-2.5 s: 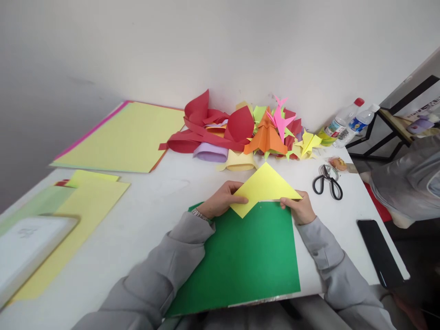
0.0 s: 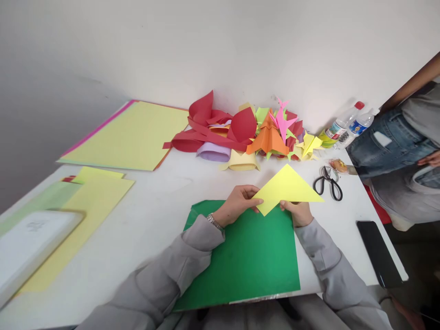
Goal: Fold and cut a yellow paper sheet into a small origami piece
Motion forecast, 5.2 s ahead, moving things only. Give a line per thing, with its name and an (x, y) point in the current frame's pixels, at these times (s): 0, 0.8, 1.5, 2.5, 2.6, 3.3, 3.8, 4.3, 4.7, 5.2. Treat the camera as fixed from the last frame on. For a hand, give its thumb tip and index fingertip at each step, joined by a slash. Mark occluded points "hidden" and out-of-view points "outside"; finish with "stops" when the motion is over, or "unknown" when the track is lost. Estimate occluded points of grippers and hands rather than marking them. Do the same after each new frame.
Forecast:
folded yellow paper: (285, 188) (284, 190) (278, 198) (262, 197) (253, 186) (236, 176) (226, 176) (224, 177) (221, 178) (227, 180)
black-handled scissors: (327, 182) (327, 182) (327, 182) (327, 182) (327, 182) (320, 182) (298, 194) (280, 208) (277, 217) (277, 218)
left hand: (266, 203)/(265, 197) (262, 195)/(270, 199) (279, 212)/(279, 220) (264, 207)/(271, 198) (257, 195)/(263, 188) (243, 179)/(248, 169) (241, 180)/(243, 167) (239, 178)/(245, 174) (236, 175)/(240, 172) (245, 180)/(246, 173)
right hand: (279, 201)/(284, 206) (286, 200)/(287, 205) (301, 182)/(297, 192) (271, 204)/(273, 207) (302, 188)/(297, 186) (316, 189)/(327, 181) (303, 186)/(288, 186) (292, 201)/(265, 199) (286, 208)/(258, 213) (288, 212)/(258, 215)

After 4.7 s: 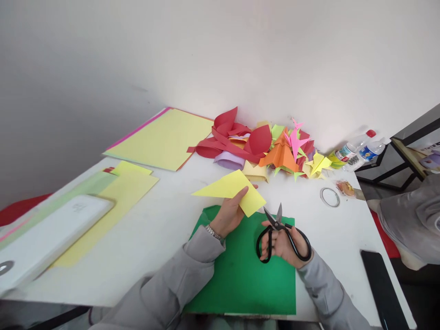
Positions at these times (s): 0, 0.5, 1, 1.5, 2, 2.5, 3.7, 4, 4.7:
folded yellow paper: (234, 188) (239, 190) (244, 190) (244, 191) (244, 192) (244, 192) (242, 192) (240, 190) (241, 187)
left hand: (248, 187)/(251, 184) (255, 193)/(257, 185) (265, 204)/(266, 197) (266, 207)/(264, 197) (267, 207)/(265, 202) (267, 207)/(265, 202) (266, 208)/(264, 202) (264, 205)/(262, 199) (262, 201)/(261, 197)

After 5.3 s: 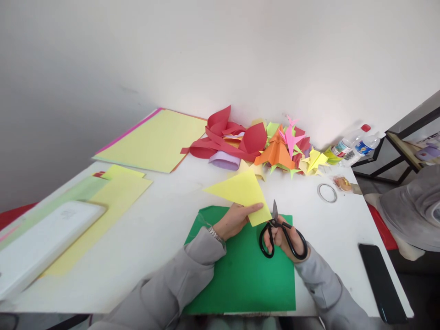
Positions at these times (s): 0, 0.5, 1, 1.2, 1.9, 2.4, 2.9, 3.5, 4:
left hand: (263, 205)/(263, 198) (262, 202)/(261, 192) (260, 201)/(260, 191) (260, 201)/(260, 191) (265, 207)/(264, 199) (263, 204)/(263, 195) (262, 203)/(262, 195) (260, 199)/(260, 188) (263, 204)/(264, 193)

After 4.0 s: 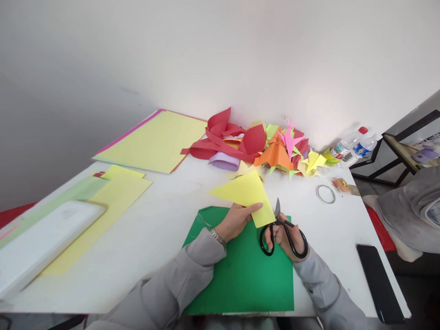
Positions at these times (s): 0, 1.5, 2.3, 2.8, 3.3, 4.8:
left hand: (262, 204)/(263, 194) (259, 202)/(260, 190) (256, 197)/(253, 186) (260, 202)/(260, 192) stops
right hand: (297, 225)/(271, 221) (297, 223)/(269, 208) stops

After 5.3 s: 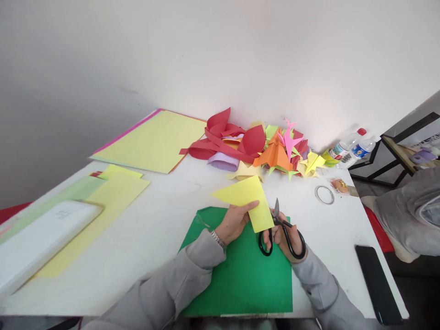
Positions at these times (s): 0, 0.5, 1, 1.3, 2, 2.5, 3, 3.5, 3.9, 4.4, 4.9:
folded yellow paper: (250, 196) (249, 196) (254, 200) (254, 201) (252, 199) (255, 198) (250, 200) (250, 199) (249, 201) (249, 202) (255, 204)
left hand: (259, 202)/(259, 195) (258, 201)/(256, 190) (264, 207)/(265, 203) (264, 207)/(265, 201) (262, 205)/(262, 200) (253, 197)/(254, 188) (255, 198)/(251, 187) (254, 197)/(251, 186) (253, 198)/(252, 186) (255, 200)/(253, 188) (258, 203)/(259, 193)
right hand: (295, 224)/(268, 210) (295, 225)/(268, 210) (293, 224)/(267, 211) (295, 224)/(268, 211) (297, 224)/(268, 209) (297, 220)/(271, 220) (294, 220)/(266, 225) (295, 219)/(270, 221) (295, 220)/(270, 219) (295, 218)/(268, 218) (299, 220)/(268, 213)

